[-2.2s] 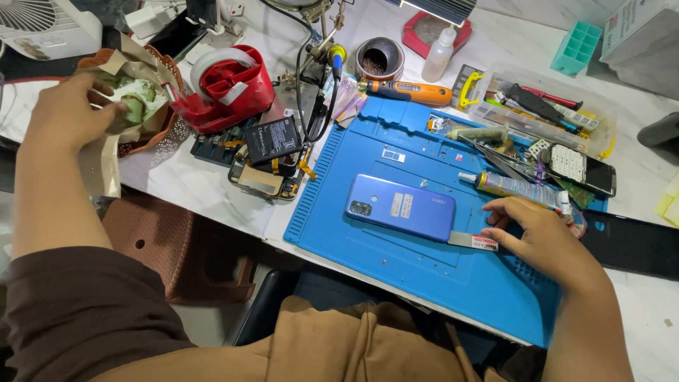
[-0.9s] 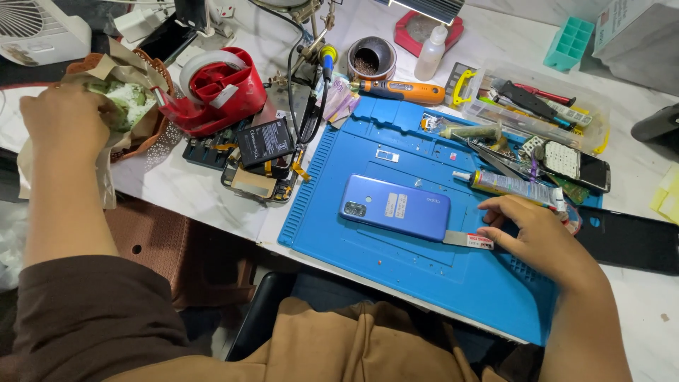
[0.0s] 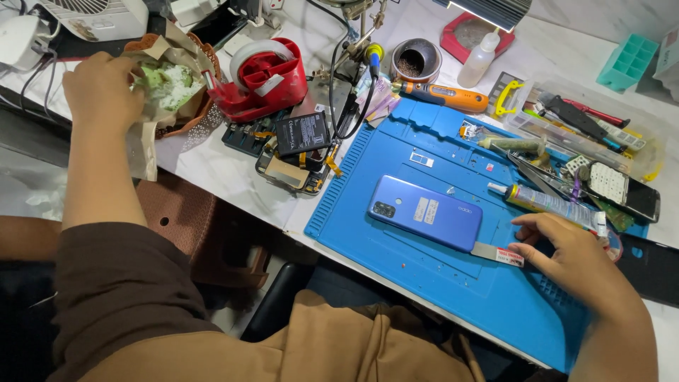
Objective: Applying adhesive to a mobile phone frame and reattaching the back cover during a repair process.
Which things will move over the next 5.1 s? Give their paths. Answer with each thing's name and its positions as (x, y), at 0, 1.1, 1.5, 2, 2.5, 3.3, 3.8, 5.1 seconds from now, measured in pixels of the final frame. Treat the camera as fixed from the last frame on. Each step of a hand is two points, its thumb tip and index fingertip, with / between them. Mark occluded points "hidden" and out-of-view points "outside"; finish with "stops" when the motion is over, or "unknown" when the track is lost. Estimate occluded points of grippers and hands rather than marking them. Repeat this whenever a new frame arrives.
green coconut-covered cake piece: (149, 80) (151, 72) (144, 68) (131, 72) (114, 35) (285, 185) (462, 361) hidden
left hand: (138, 91)/(133, 74) (150, 79)/(142, 67) (145, 76)/(131, 69) (114, 82)/(117, 69) (109, 44)/(95, 53) (259, 198)/(286, 166) (425, 340)/(478, 338) outside

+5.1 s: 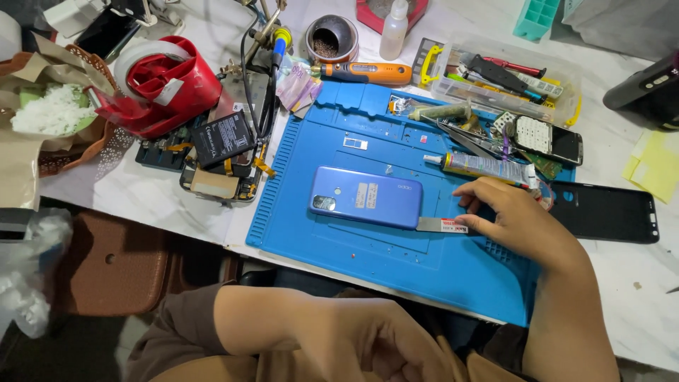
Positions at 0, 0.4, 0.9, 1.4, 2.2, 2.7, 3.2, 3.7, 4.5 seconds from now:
green coconut-covered cake piece: hidden hidden (117, 191) (20, 101) hidden hidden hidden hidden hidden
left hand: outside outside (84, 211)/(128, 178) (25, 108)/(4, 102) (91, 90)/(95, 80) (272, 325)/(268, 321) (300, 302)/(302, 301) (402, 245)/(417, 182) (402, 229)/(417, 178)
right hand: (458, 220)/(453, 201) (457, 220)/(451, 200) (459, 219)/(453, 198) (465, 221)/(458, 198) (463, 219)/(458, 198) (456, 227)/(454, 205) (446, 235)/(449, 219) (445, 236)/(442, 209) (442, 228)/(447, 226)

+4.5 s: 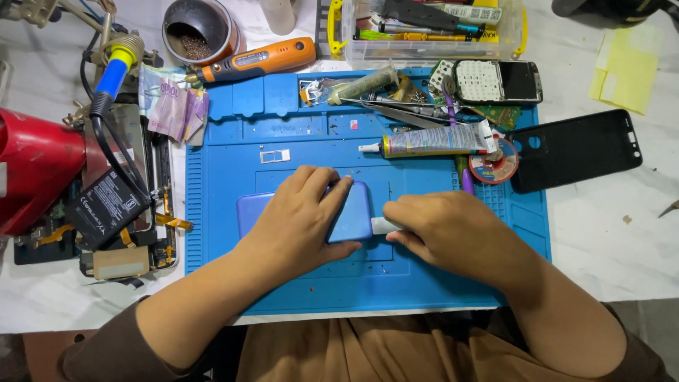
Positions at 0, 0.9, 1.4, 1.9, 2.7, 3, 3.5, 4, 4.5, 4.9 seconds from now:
blue smartphone: (308, 214) (302, 216) (303, 217) (302, 217) (303, 217) (304, 219) (312, 234) (309, 236) (307, 236) (311, 232)
flat metal pry tool: (390, 225) (382, 214) (382, 209) (380, 206) (379, 198) (379, 201) (396, 224) (377, 219) (379, 216) (399, 198)
left hand: (351, 243)/(348, 181) (350, 239)/(339, 183) (352, 241)/(338, 182) (352, 241)/(338, 182) (353, 243)/(338, 183) (352, 244)/(340, 185) (356, 267)/(370, 200) (354, 264)/(352, 219) (353, 267)/(358, 202) (338, 260)/(353, 184)
right hand: (392, 232)/(398, 228) (375, 221)/(382, 210) (375, 214)/(382, 203) (373, 210)/(382, 200) (369, 204)/(377, 191) (370, 209)/(378, 197) (396, 232)/(388, 213) (378, 228)/(385, 222) (378, 221)/(386, 214) (396, 207)/(406, 196)

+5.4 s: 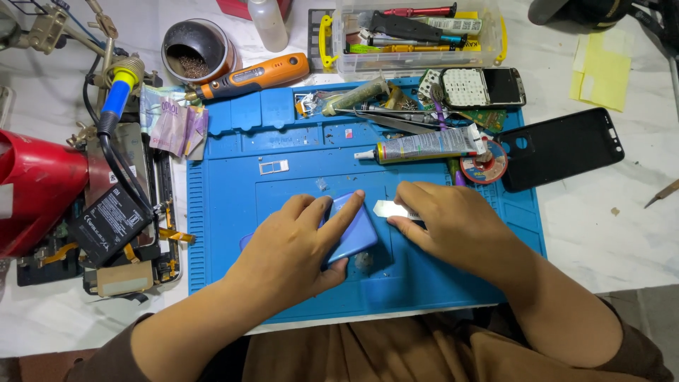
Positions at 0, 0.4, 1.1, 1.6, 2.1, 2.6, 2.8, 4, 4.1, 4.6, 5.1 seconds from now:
blue smartphone: (318, 239) (318, 236) (329, 242) (332, 249) (331, 255) (328, 257) (329, 256) (323, 235) stops
flat metal pry tool: (395, 210) (396, 220) (389, 231) (378, 227) (376, 226) (379, 223) (378, 220) (399, 221) stops
left hand: (342, 260)/(360, 195) (337, 255)/(355, 183) (334, 270)/(360, 198) (338, 286)/(356, 221) (340, 293)/(345, 232) (335, 293)/(345, 241) (333, 290)/(346, 242) (326, 267)/(357, 231) stops
right hand: (392, 224)/(406, 212) (396, 232)/(410, 224) (392, 246)/(409, 239) (383, 241)/(401, 238) (379, 239)/(399, 234) (379, 232)/(391, 222) (382, 225)/(398, 219) (397, 229)/(400, 220) (396, 228)/(402, 222) (398, 232)/(403, 222) (398, 235)/(405, 225)

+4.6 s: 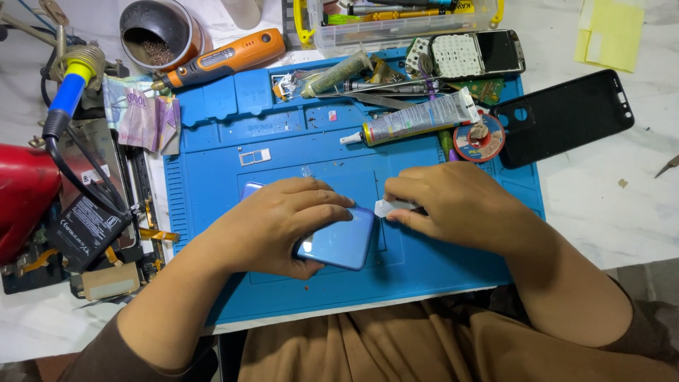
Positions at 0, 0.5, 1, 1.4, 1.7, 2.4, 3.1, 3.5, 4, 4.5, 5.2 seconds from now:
blue smartphone: (311, 228) (312, 227) (312, 226) (310, 213) (308, 209) (308, 208) (308, 215) (310, 266) (272, 291) (254, 252) (241, 265)
flat metal pry tool: (393, 208) (391, 212) (385, 218) (381, 193) (380, 183) (374, 178) (383, 185) (392, 233) (410, 184) (438, 110) (407, 113)
left hand: (319, 258)/(349, 218) (320, 257)/(347, 219) (321, 257)/(350, 211) (333, 246)/(341, 201) (331, 237)/(334, 196) (331, 234)/(330, 201) (335, 245)/(334, 209) (314, 317)/(331, 253) (229, 332)/(309, 254) (251, 225)/(255, 222) (238, 242)/(251, 221)
right hand: (391, 219)/(396, 207) (391, 222)/(398, 211) (388, 230)/(406, 221) (380, 208)/(397, 197) (377, 190)/(381, 178) (371, 184)/(380, 174) (377, 202)/(381, 178) (410, 224)/(410, 239) (418, 222)/(375, 242) (351, 212)/(343, 234) (346, 212)/(337, 252)

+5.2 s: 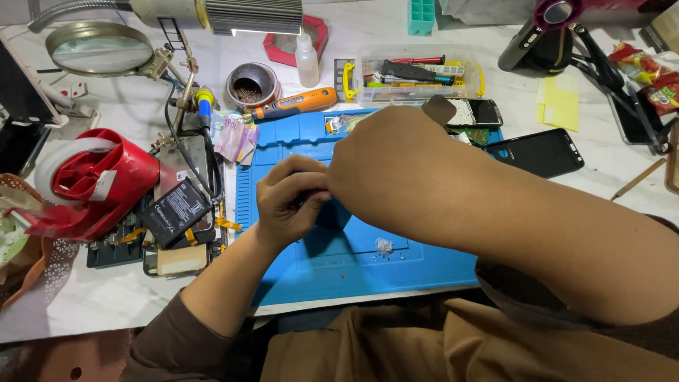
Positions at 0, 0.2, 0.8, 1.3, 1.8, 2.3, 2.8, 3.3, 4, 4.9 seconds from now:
blue smartphone: (324, 209) (324, 209) (329, 210) (331, 210) (334, 212) (332, 215) (336, 221) (342, 213) (320, 194) (326, 188)
flat metal pry tool: (438, 110) (430, 108) (457, 115) hidden hidden hidden hidden hidden (375, 165) (376, 179)
left hand: (327, 190)/(333, 181) (326, 192)/(331, 183) (332, 192)/(336, 184) (334, 192)/(338, 183) (336, 197)/(338, 189) (338, 197)/(344, 195) (347, 207)/(355, 203) (348, 206)/(354, 198) (318, 178)/(321, 170) (346, 189)/(324, 149)
right hand: (396, 176)/(391, 198) (385, 179)/(383, 197) (398, 180)/(395, 201) (405, 172)/(408, 197) (403, 192)/(416, 214) (395, 201)/(397, 235) (401, 206)/(403, 232) (422, 189)/(412, 204) (383, 174)/(389, 170) (365, 193)/(378, 182)

